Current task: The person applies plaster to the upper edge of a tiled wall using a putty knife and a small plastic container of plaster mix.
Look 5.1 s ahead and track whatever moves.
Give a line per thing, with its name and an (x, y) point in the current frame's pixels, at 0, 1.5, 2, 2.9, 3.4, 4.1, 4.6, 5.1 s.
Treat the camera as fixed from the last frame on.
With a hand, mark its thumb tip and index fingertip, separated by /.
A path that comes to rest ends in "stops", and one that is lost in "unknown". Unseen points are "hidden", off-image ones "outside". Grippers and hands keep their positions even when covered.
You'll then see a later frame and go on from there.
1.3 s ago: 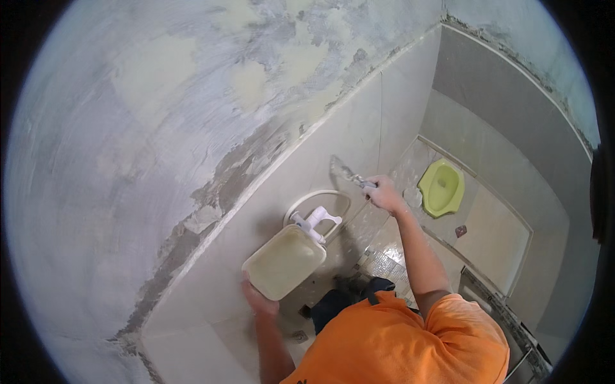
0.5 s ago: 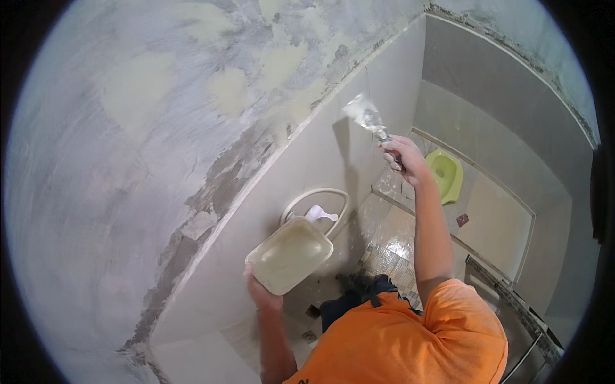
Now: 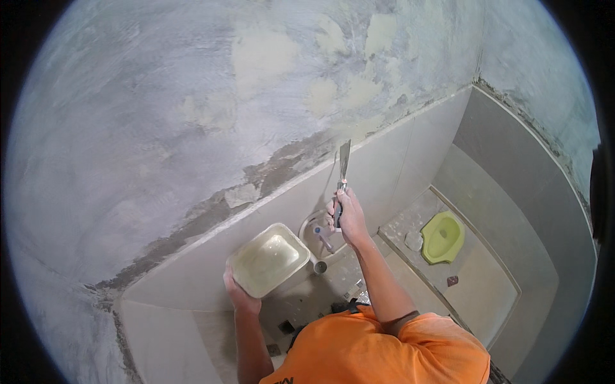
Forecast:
cream plastic plaster container: (269, 260) (231, 283) (257, 266) (264, 268) (257, 280) (268, 269) (250, 289) (268, 270)
putty knife: (342, 182) (327, 167) (351, 189) (374, 165) (297, 192) (340, 162) (290, 241) (316, 251)
left hand: (227, 265)/(241, 253) (193, 293)/(205, 281) (216, 272)/(232, 262) (229, 278)/(239, 267) (226, 292)/(236, 280) (230, 280)/(241, 267) (217, 308)/(226, 295) (230, 284)/(241, 272)
right hand: (340, 190)/(336, 196) (306, 186)/(316, 187) (339, 204)/(349, 197) (364, 179)/(368, 177) (286, 227)/(292, 220) (329, 187)/(335, 183) (302, 263)/(296, 252) (325, 254)/(327, 269)

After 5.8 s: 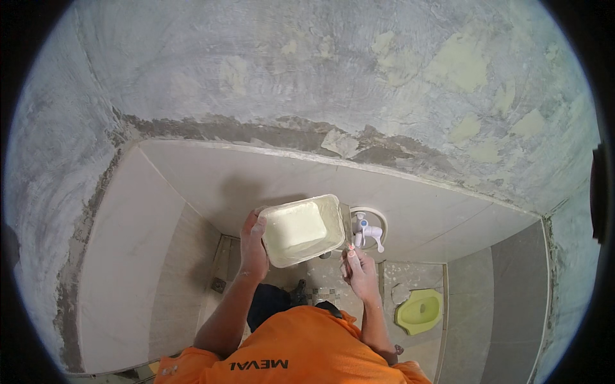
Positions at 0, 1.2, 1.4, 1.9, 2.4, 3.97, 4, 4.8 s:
cream plastic plaster container: (302, 230) (293, 225) (297, 225) (299, 240) (294, 236) (340, 244) (341, 245) (321, 238)
putty knife: (349, 238) (351, 243) (354, 242) (353, 235) (353, 259) (358, 246) (354, 245) (311, 252)
left hand: (262, 218)/(272, 213) (258, 234)/(262, 212) (265, 241)/(267, 218) (263, 241)/(266, 228) (247, 226)/(259, 221) (317, 223)/(323, 216) (317, 222)/(324, 216) (293, 210)/(305, 203)
right hand: (351, 250)/(343, 263) (353, 262)/(359, 249) (355, 260)/(362, 249) (357, 253)/(359, 243) (362, 269)/(352, 268) (363, 278)/(368, 252) (359, 276)/(365, 251) (329, 284)/(319, 261)

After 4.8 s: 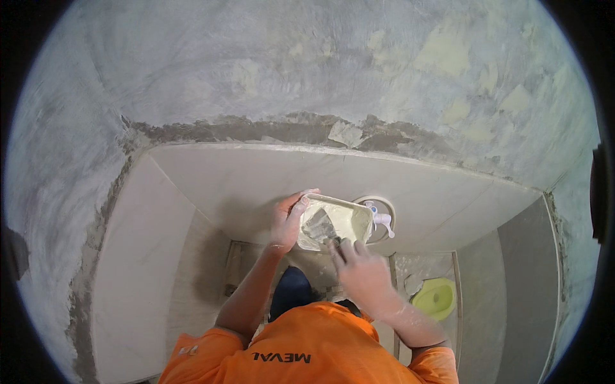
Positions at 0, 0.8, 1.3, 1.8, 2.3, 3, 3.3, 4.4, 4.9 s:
cream plastic plaster container: (334, 224) (298, 227) (289, 229) (297, 231) (309, 222) (308, 222) (300, 224) (303, 217) (309, 226)
putty knife: (327, 235) (309, 242) (305, 233) (306, 247) (311, 232) (304, 234) (326, 235) (310, 233) (324, 210)
left hand: (305, 200)/(316, 193) (276, 212)/(281, 204) (267, 215)/(273, 208) (272, 213)/(277, 208) (279, 208)/(278, 204) (271, 205)/(275, 207) (276, 208)/(283, 204) (266, 202)/(270, 202) (276, 207)/(276, 210)
right hand: (347, 265)/(335, 244) (329, 267)/(319, 243) (318, 261)/(318, 241) (312, 264)/(308, 269) (315, 254)/(319, 249) (315, 257)/(318, 239) (332, 256)/(337, 243) (317, 254)/(319, 249) (331, 247)/(343, 230)

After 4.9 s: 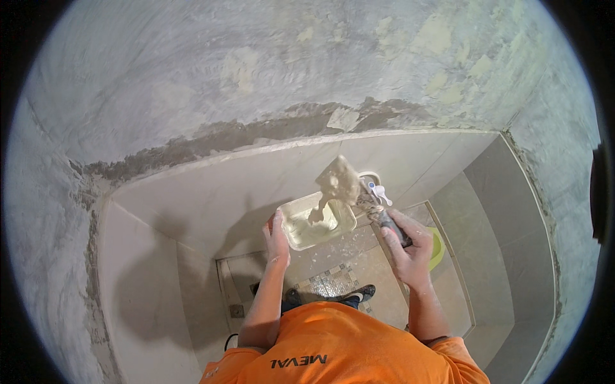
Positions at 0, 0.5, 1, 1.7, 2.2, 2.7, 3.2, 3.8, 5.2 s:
cream plastic plaster container: (316, 220) (315, 222) (318, 219) (300, 206) (314, 223) (312, 241) (311, 256) (317, 207) (264, 216)
putty knife: (363, 199) (346, 233) (337, 227) (357, 240) (342, 235) (333, 248) (336, 249) (389, 182) (388, 121)
left hand: (279, 212)/(274, 214) (275, 216)/(278, 217) (277, 213)/(281, 212) (275, 211)/(273, 211) (290, 215)/(293, 206) (290, 223)/(293, 226) (297, 242)/(296, 245) (290, 207)/(297, 201) (237, 233)/(239, 222)
right hand: (384, 231)/(389, 212) (364, 247)/(365, 245) (359, 253)/(352, 231) (379, 262)/(374, 244) (368, 250)/(358, 236) (346, 250)/(337, 244) (361, 236)/(350, 236) (402, 207)/(386, 200) (366, 124)/(366, 134)

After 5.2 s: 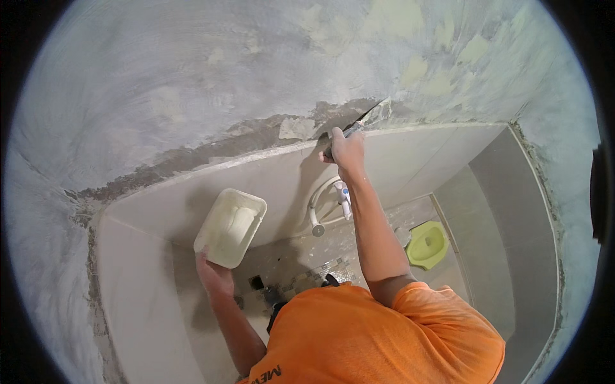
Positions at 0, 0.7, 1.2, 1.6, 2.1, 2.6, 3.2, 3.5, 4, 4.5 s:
cream plastic plaster container: (231, 228) (204, 224) (259, 207) (272, 203) (219, 218) (231, 219) (279, 202) (263, 207) (217, 223) (245, 214)
putty knife: (359, 123) (261, 160) (377, 181) (380, 136) (309, 140) (289, 174) (391, 140) (379, 126) (294, 154) (381, 147)
left hand: (204, 246)/(209, 233) (178, 236)/(185, 225) (227, 212)/(238, 201) (240, 209)/(253, 200) (195, 231)/(200, 224) (201, 226)/(211, 217) (245, 209)/(253, 200) (231, 215)/(238, 205) (191, 235)/(199, 225) (212, 222)/(225, 212)
right hand: (334, 129)/(335, 139) (238, 176)/(243, 184) (369, 175)/(367, 177) (365, 143)/(363, 149) (281, 148)/(288, 156) (275, 197)/(280, 196) (380, 150)/(378, 153) (361, 127)/(358, 136) (271, 176)/(283, 176) (365, 158)/(366, 161)

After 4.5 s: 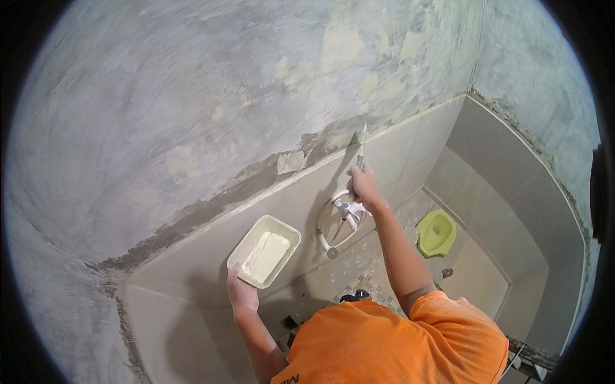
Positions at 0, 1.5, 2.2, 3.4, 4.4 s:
cream plastic plaster container: (264, 251) (270, 247) (277, 242) (257, 264) (263, 253)
putty knife: (361, 156) (305, 156) (367, 133) (322, 165) (359, 147)
left hand: (237, 265)/(245, 254) (252, 260)/(251, 252) (249, 255)/(257, 245) (231, 278)/(237, 268) (238, 269)/(243, 260)
right hand: (351, 170)/(353, 173) (285, 175)/(305, 163) (359, 143)/(359, 149) (304, 182)/(312, 184) (349, 156)/(350, 166)

